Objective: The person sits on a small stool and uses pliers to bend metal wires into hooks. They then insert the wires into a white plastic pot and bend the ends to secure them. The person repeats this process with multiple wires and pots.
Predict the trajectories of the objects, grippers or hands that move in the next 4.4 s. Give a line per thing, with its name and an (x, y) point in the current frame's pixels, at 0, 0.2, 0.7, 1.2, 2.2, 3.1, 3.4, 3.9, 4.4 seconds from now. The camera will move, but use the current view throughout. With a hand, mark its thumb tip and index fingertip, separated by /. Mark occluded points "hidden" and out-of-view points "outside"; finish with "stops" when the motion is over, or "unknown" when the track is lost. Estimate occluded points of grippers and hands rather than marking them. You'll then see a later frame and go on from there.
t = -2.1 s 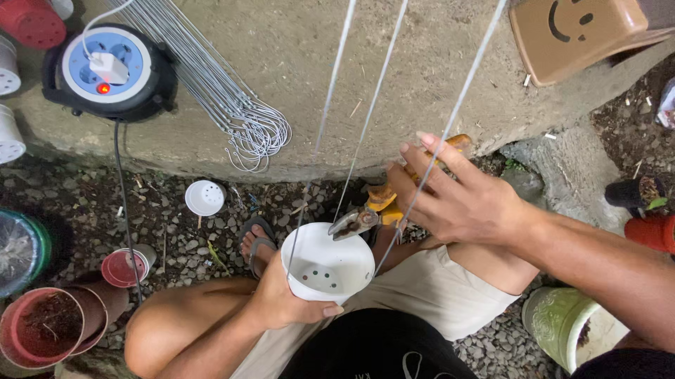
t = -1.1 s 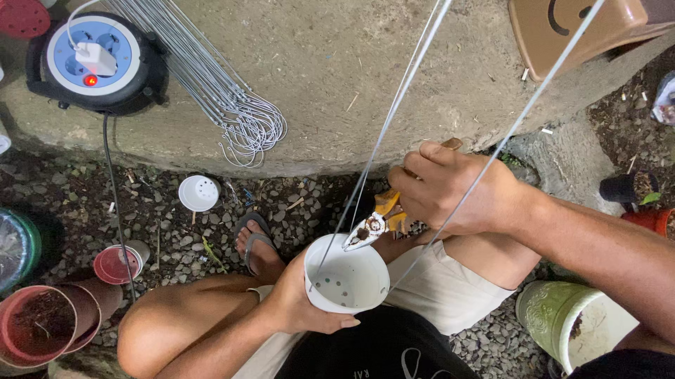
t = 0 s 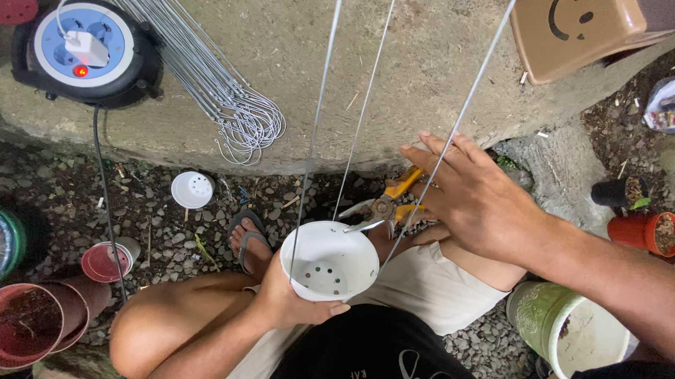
white plastic pot with wire hanger: (329, 261) (330, 261) (329, 255) (327, 244) (328, 251) (329, 252) (329, 253) (333, 254) (334, 258)
yellow-handled pliers: (399, 200) (396, 202) (394, 199) (383, 187) (380, 195) (383, 197) stops
left hand: (344, 307)/(338, 238) (344, 307)/(338, 236) (346, 300)/(334, 227) (343, 284)/(331, 215) (344, 295)/(335, 222) (344, 297)/(338, 224) (342, 299)/(338, 227) (342, 300)/(339, 233) (343, 306)/(341, 230)
right hand: (429, 249)/(426, 210) (427, 247)/(419, 203) (436, 218)/(425, 192) (431, 198)/(410, 161) (423, 202)/(413, 171) (424, 206)/(418, 186) (422, 206)/(419, 192) (424, 211)/(421, 197) (425, 212)/(423, 196)

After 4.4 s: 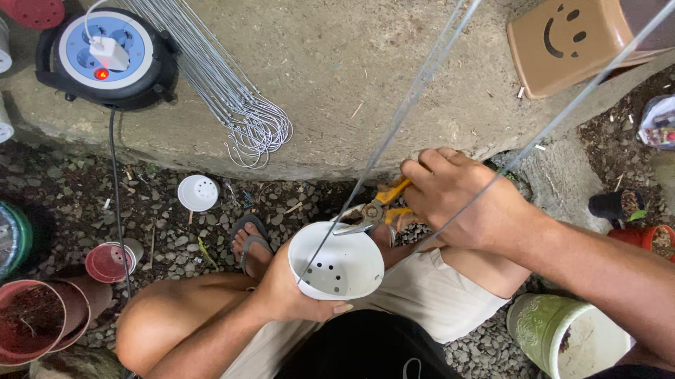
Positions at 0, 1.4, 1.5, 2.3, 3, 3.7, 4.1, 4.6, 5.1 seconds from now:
white plastic pot with wire hanger: (336, 261) (332, 255) (332, 255) (334, 255) (332, 245) (306, 206) (302, 182) (288, 191) (287, 211)
yellow-handled pliers: (389, 205) (387, 197) (387, 198) (388, 203) (384, 203) (348, 148) (356, 147) (361, 200) (370, 148)
left hand: (344, 309)/(344, 234) (343, 303)/(341, 229) (343, 302)/(341, 229) (343, 303)/(341, 230) (340, 286)/(339, 222) (311, 244)/(304, 177) (301, 220)/(263, 146) (323, 233)/(267, 151) (312, 246)/(286, 191)
right hand: (427, 217)/(425, 202) (425, 207)/(421, 179) (429, 208)/(422, 178) (411, 227)/(426, 205) (403, 223)/(420, 205) (341, 171)/(312, 172) (341, 163)/(317, 146) (317, 211)/(329, 176) (361, 169)/(366, 166)

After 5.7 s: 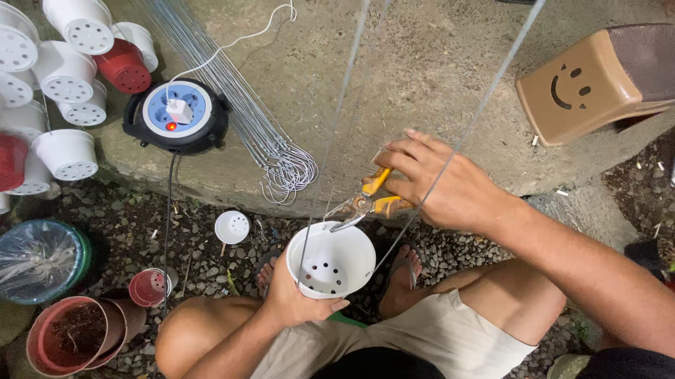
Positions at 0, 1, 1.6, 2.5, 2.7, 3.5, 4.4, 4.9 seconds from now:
white plastic pot with wire hanger: (330, 260) (333, 268) (338, 271) (342, 277) stops
yellow-handled pliers: (377, 196) (378, 206) (382, 209) (391, 207) (389, 209) (390, 213) stops
left hand: (344, 301)/(330, 231) (340, 309)/(335, 240) (343, 315)/(337, 244) (344, 324)/(340, 246) (341, 323)/(339, 247) (347, 323)/(339, 249) stops
right hand: (401, 201)/(386, 185) (398, 216)/(402, 198) (407, 223)/(415, 203) (416, 206)/(404, 181) (414, 209)/(410, 182) (413, 217)/(423, 202) (418, 217)/(427, 200) (418, 220)/(434, 210)

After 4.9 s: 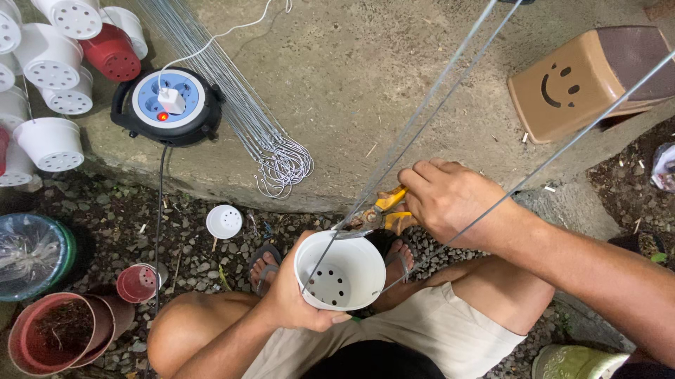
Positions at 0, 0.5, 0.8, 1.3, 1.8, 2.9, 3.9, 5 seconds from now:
white plastic pot with wire hanger: (340, 270) (341, 269) (343, 270) (342, 270) (345, 270) (329, 210) (311, 227) (318, 256)
yellow-handled pliers: (389, 211) (391, 213) (391, 215) (390, 214) (392, 214) (390, 191) (376, 221) (371, 202)
left hand: (343, 314)/(338, 242) (346, 314)/(339, 242) (349, 315)/(339, 241) (348, 315)/(340, 244) (348, 315)/(342, 243) (323, 238)/(297, 181) (333, 263)/(295, 203) (331, 302)/(305, 226)
right hand: (414, 214)/(430, 204) (417, 216)/(431, 207) (417, 220)/(431, 210) (413, 220)/(430, 210) (417, 220)/(428, 210) (367, 186)/(356, 175) (367, 232)/(382, 236) (381, 217)/(377, 197)

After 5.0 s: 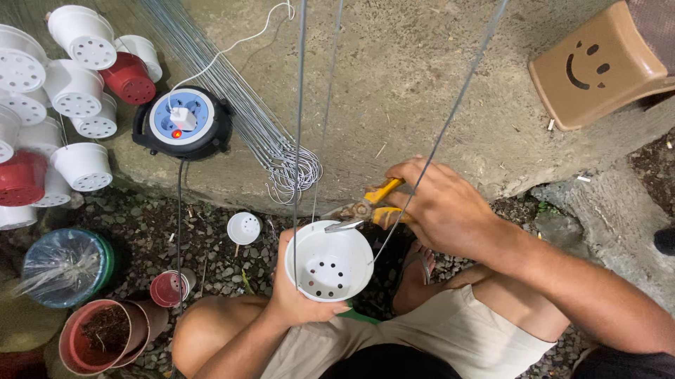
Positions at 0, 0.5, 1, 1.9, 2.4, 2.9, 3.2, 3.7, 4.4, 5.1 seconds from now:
white plastic pot with wire hanger: (329, 261) (331, 262) (332, 264) (337, 264) (337, 268) (342, 265) (341, 267) (321, 265) (298, 230) (305, 207)
yellow-handled pliers: (379, 205) (368, 210) (369, 209) (371, 203) (373, 204) (377, 204) (380, 205) (381, 213) (376, 184) (381, 137)
left hand: (343, 307)/(316, 231) (347, 310)/(317, 233) (348, 313)/(318, 235) (349, 311)/(324, 235) (349, 313)/(324, 236) (352, 309)/(331, 236) (349, 312)/(333, 236) (324, 313)/(317, 228) (312, 259)/(297, 193) (317, 206)/(284, 186)
right hand: (390, 220)/(385, 200) (393, 215)/(392, 204) (397, 215)/(396, 205) (389, 216)/(404, 193) (386, 214)/(388, 179) (393, 208)/(393, 183) (397, 207)/(398, 183) (398, 214)/(399, 198) (382, 190)/(367, 181) (358, 153)/(380, 131)

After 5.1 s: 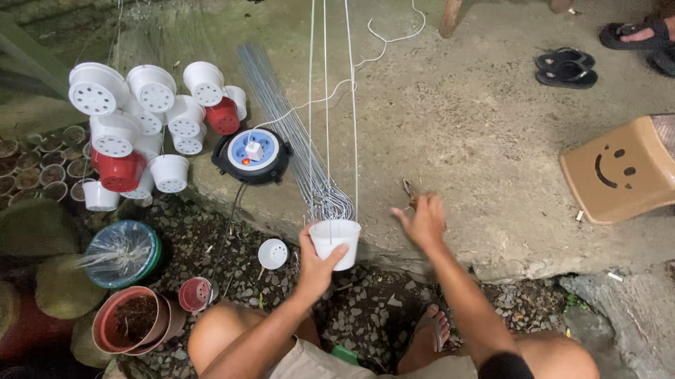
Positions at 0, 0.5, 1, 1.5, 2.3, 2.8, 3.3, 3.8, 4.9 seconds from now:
white plastic pot with wire hanger: (334, 243) (361, 241) (349, 181) (213, 69) (187, 62) (288, 63) (288, 63) (288, 63) (314, 72)
yellow-handled pliers: (413, 197) (424, 207) (424, 207) (424, 207) (424, 207) (424, 207) (424, 207) (424, 207) hidden
left hand: (344, 247)/(318, 223) (365, 250)/(338, 228) (335, 238)/(318, 216) (314, 224)/(305, 209) (327, 239)/(331, 230) (329, 240)/(334, 231) (339, 246)/(342, 239) (342, 246)/(345, 239) (368, 288)/(368, 285)
right hand: (389, 208)/(414, 192) (357, 266)/(381, 218) (365, 186)/(358, 171) (238, 56)/(235, 69) (203, 53)/(231, 70) (219, 81)/(232, 90) (250, 102)/(252, 98) (338, 129)/(344, 131) (335, 106)/(350, 81)

